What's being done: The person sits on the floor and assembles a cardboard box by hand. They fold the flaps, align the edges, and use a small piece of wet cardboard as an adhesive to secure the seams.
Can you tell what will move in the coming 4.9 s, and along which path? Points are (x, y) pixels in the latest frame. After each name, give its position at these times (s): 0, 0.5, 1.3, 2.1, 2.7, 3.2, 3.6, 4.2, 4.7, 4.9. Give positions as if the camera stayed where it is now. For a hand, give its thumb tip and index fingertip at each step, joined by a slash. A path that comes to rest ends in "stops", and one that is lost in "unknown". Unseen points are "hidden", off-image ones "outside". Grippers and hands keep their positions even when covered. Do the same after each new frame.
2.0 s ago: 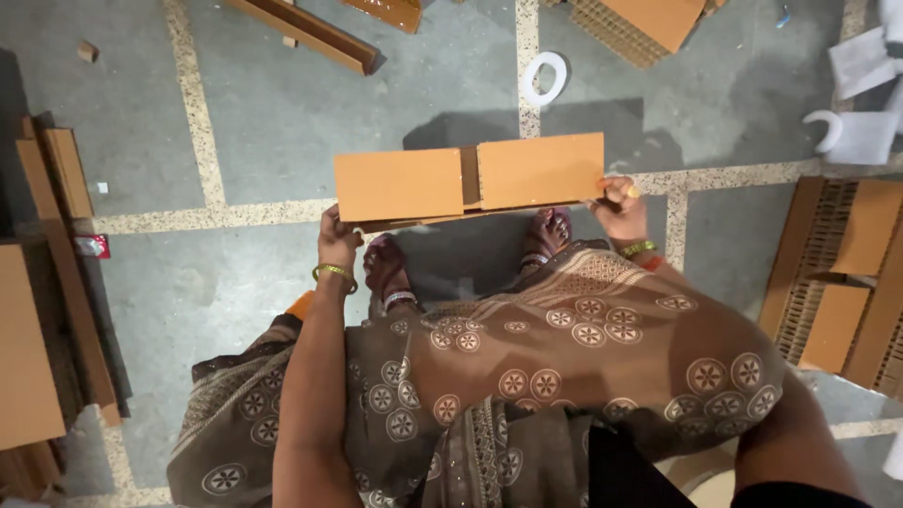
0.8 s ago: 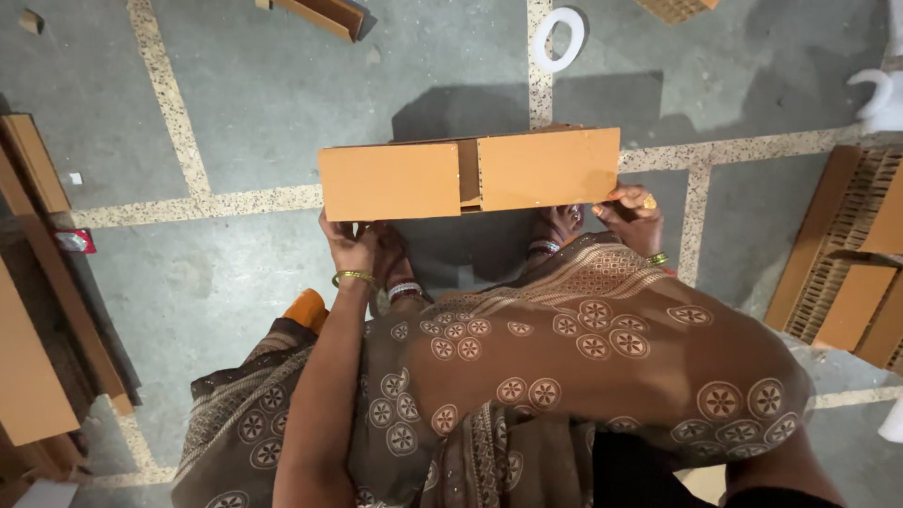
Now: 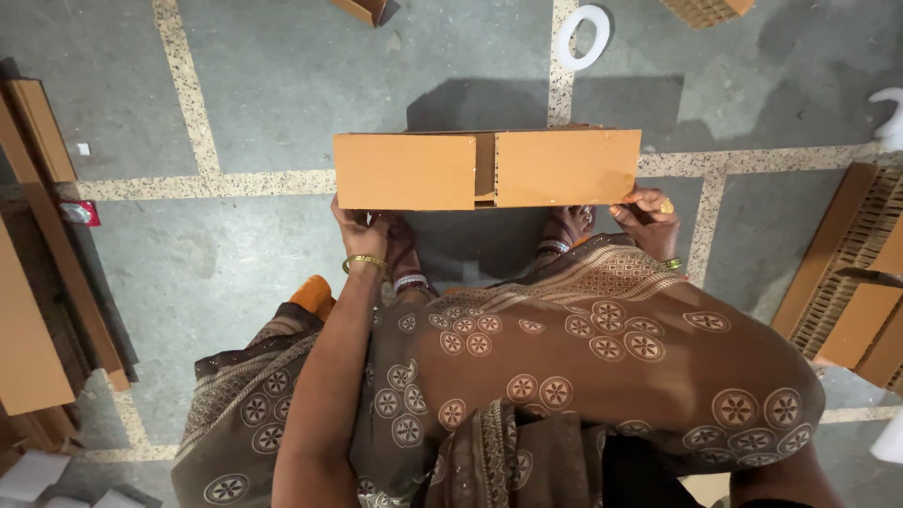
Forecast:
notched honeycomb cardboard box assembly: (485, 169) (485, 164) (488, 162) (486, 161) (500, 158) (497, 125) (495, 143) (489, 144) (491, 149) (483, 138)
left hand: (391, 216)/(351, 186) (390, 213)/(348, 183) (390, 211)/(354, 179) (392, 209)/(351, 179) (307, 157)/(289, 135) outside (339, 176)/(333, 137) (359, 186)/(352, 155) (370, 192)/(353, 158) (375, 186)/(335, 136)
right hand: (617, 206)/(628, 195) (618, 205)/(629, 192) (615, 200)/(638, 160) (612, 195)/(635, 162) (618, 199)/(631, 153) (614, 174)/(621, 133) (656, 151)/(637, 133) (613, 190)/(636, 140) (614, 184)/(634, 140) (616, 206)/(633, 167)

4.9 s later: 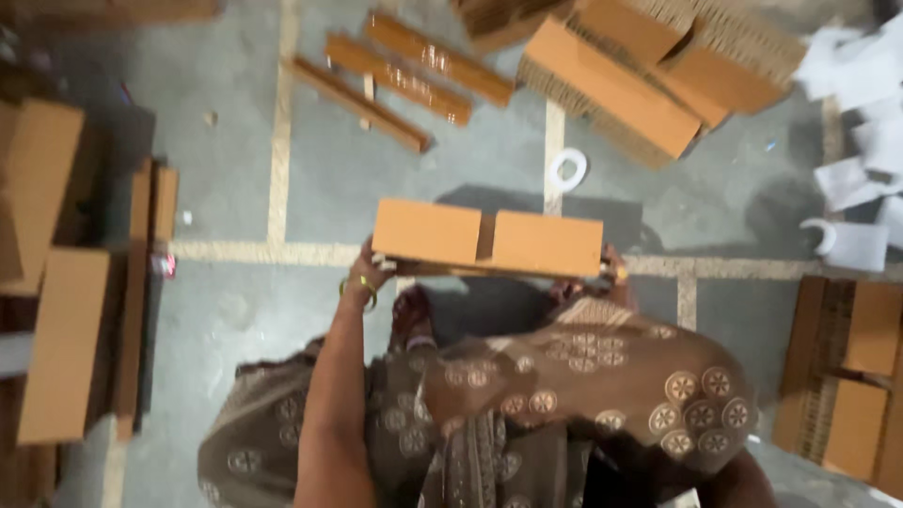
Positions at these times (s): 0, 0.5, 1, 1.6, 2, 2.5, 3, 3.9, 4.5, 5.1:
notched honeycomb cardboard box assembly: (487, 240) (490, 244) (492, 243) (491, 238) (489, 234) (489, 236) (484, 242) (469, 230) (440, 210) (440, 210)
grey plastic bucket: hidden hidden hidden hidden hidden hidden hidden (318, 134) (315, 149) (287, 176)
left hand: (399, 269)/(376, 230) (399, 274)/(372, 204) (407, 269)/(384, 215) (410, 265)/(389, 222) (403, 263)/(386, 222) (393, 252)/(390, 236) (375, 255)/(373, 241) (331, 226)/(336, 223) (269, 168)/(274, 163) (280, 211)/(276, 219)
right hand: (590, 300)/(602, 272) (584, 298)/(597, 270) (570, 293)/(582, 264) (571, 287)/(581, 260) (572, 287)/(583, 253) (571, 289)/(583, 255) (592, 292)/(603, 232) (556, 230)/(535, 200) (593, 236)/(590, 224) (517, 185)/(513, 173)

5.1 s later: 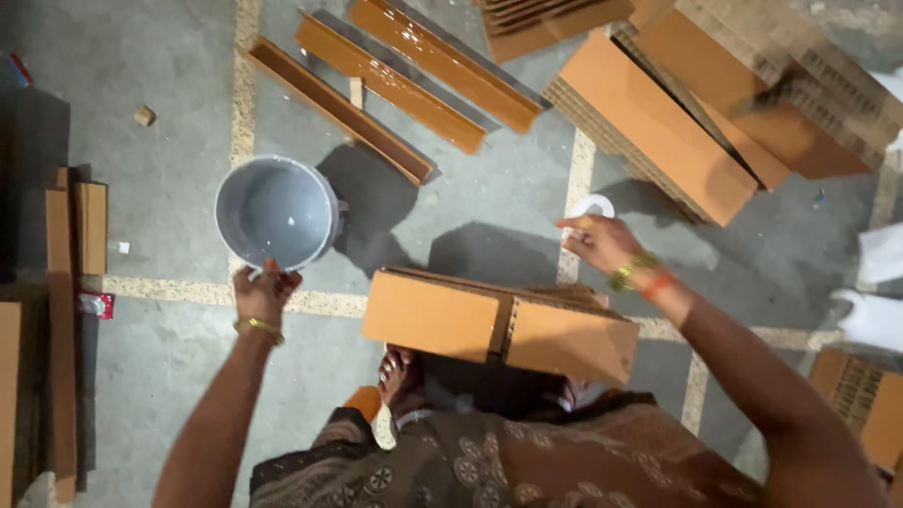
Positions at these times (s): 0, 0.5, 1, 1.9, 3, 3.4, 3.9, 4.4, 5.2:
grey plastic bucket: (278, 213) (287, 230) (302, 224) (312, 177) stops
small cardboard scrap strip: (356, 95) (356, 95) (369, 149) (470, 214) (448, 282) (439, 269) (423, 257) (273, 300) (273, 300)
brown cardboard angle strip: (340, 111) (340, 111) (352, 123) (383, 86) stops
left hand: (271, 257)/(263, 261) (286, 277)/(274, 275) (299, 274)/(290, 273) (344, 276)/(339, 250) (422, 282)/(432, 271) (412, 270)/(395, 252) (388, 264)/(371, 255) (393, 256)/(396, 242) (385, 267)/(403, 251)
right hand: (565, 244)/(558, 226) (375, 125)/(372, 121) (385, 123)/(386, 122) (492, 234)/(476, 212) (446, 289)/(439, 249) (441, 276)/(437, 260) (419, 264)/(412, 252) (713, 205)/(711, 202) (530, 190)/(533, 160)

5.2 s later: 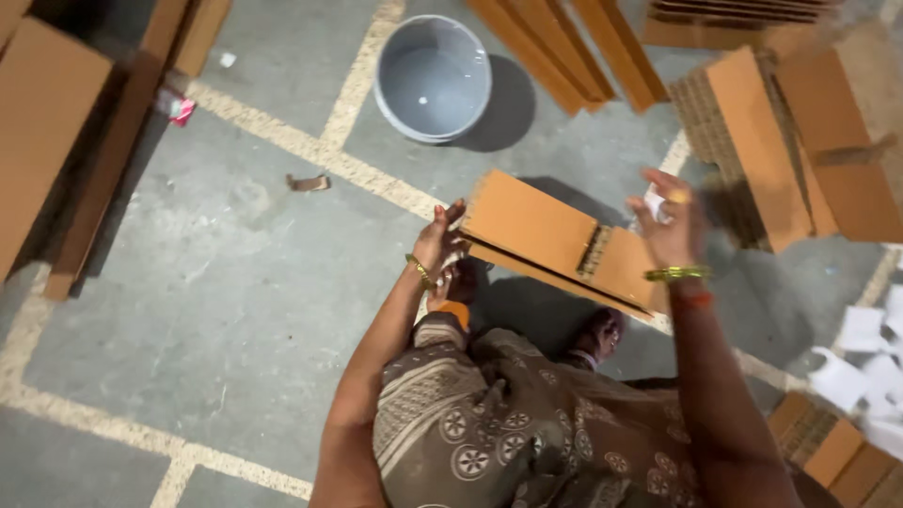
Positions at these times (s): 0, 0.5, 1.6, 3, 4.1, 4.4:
small cardboard scrap strip: (308, 182) (348, 200) (483, 163) (446, 100) (482, 237) (478, 238)
left hand: (434, 209)/(450, 204) (314, 186)/(310, 183) (471, 188)/(469, 143) (467, 243)/(466, 236) (465, 236)/(470, 227) (468, 234)/(473, 226)
right hand: (630, 204)/(649, 180) (495, 238)/(486, 219) (491, 166)/(490, 138) (462, 105)/(462, 87) (508, 248)/(501, 236) (501, 256)/(493, 241)

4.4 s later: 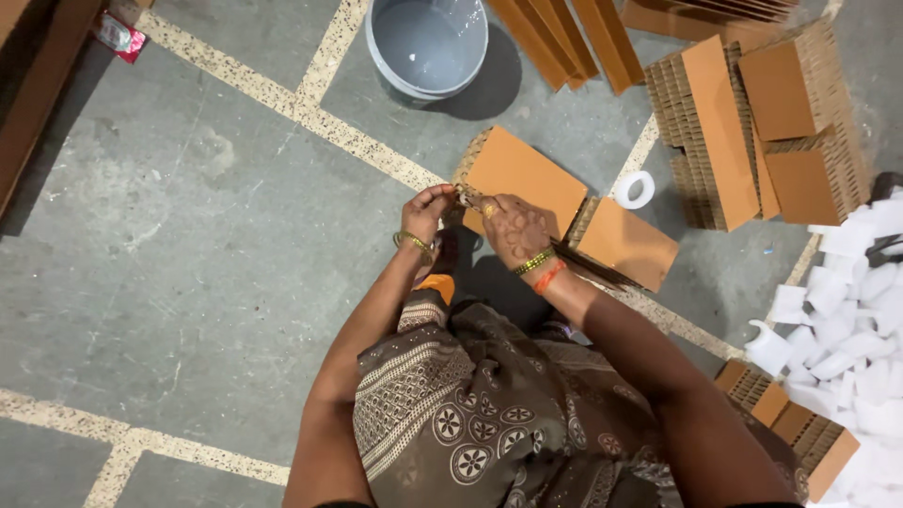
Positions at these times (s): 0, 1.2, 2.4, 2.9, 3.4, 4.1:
small cardboard scrap strip: (470, 199) (466, 196) (478, 199) (486, 200) (496, 208) (564, 248)
left hand: (447, 197)/(451, 189) (447, 199)/(453, 188) (458, 197)/(458, 188) (456, 184)/(522, 141) (472, 173)/(529, 144) (474, 173)/(524, 149)
right hand: (487, 219)/(479, 203) (484, 214)/(476, 205) (521, 203)/(517, 197) (525, 219)/(511, 217) (513, 230)/(514, 225) (580, 263)/(575, 255)

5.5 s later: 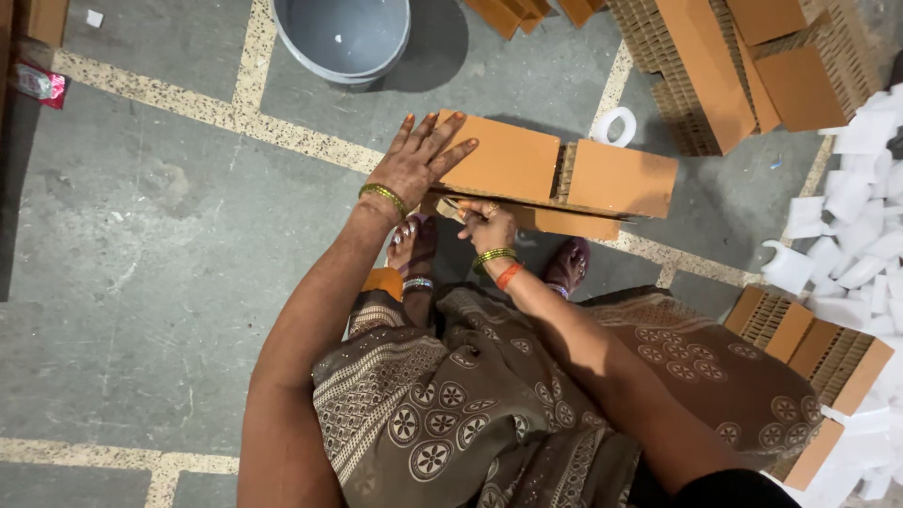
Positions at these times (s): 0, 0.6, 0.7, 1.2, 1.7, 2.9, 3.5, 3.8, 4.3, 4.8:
small cardboard scrap strip: (451, 209) (470, 199) (466, 197) (466, 197) (475, 200) (502, 75) (361, 23) (355, 21) outside (344, 22)
left hand: (421, 170)/(475, 137) (413, 167)/(474, 137) (412, 170)/(475, 137) (414, 175)/(476, 136) (419, 169)/(477, 137) (457, 198)/(481, 139) stops
right hand: (465, 212)/(463, 205) (482, 215)/(473, 203) (481, 217)/(469, 202) (480, 222)/(468, 199) (523, 201)/(502, 195) (521, 83)/(512, 66) outside/(366, 14) (362, 5)/(363, 11) outside (351, 22)/(352, 36)

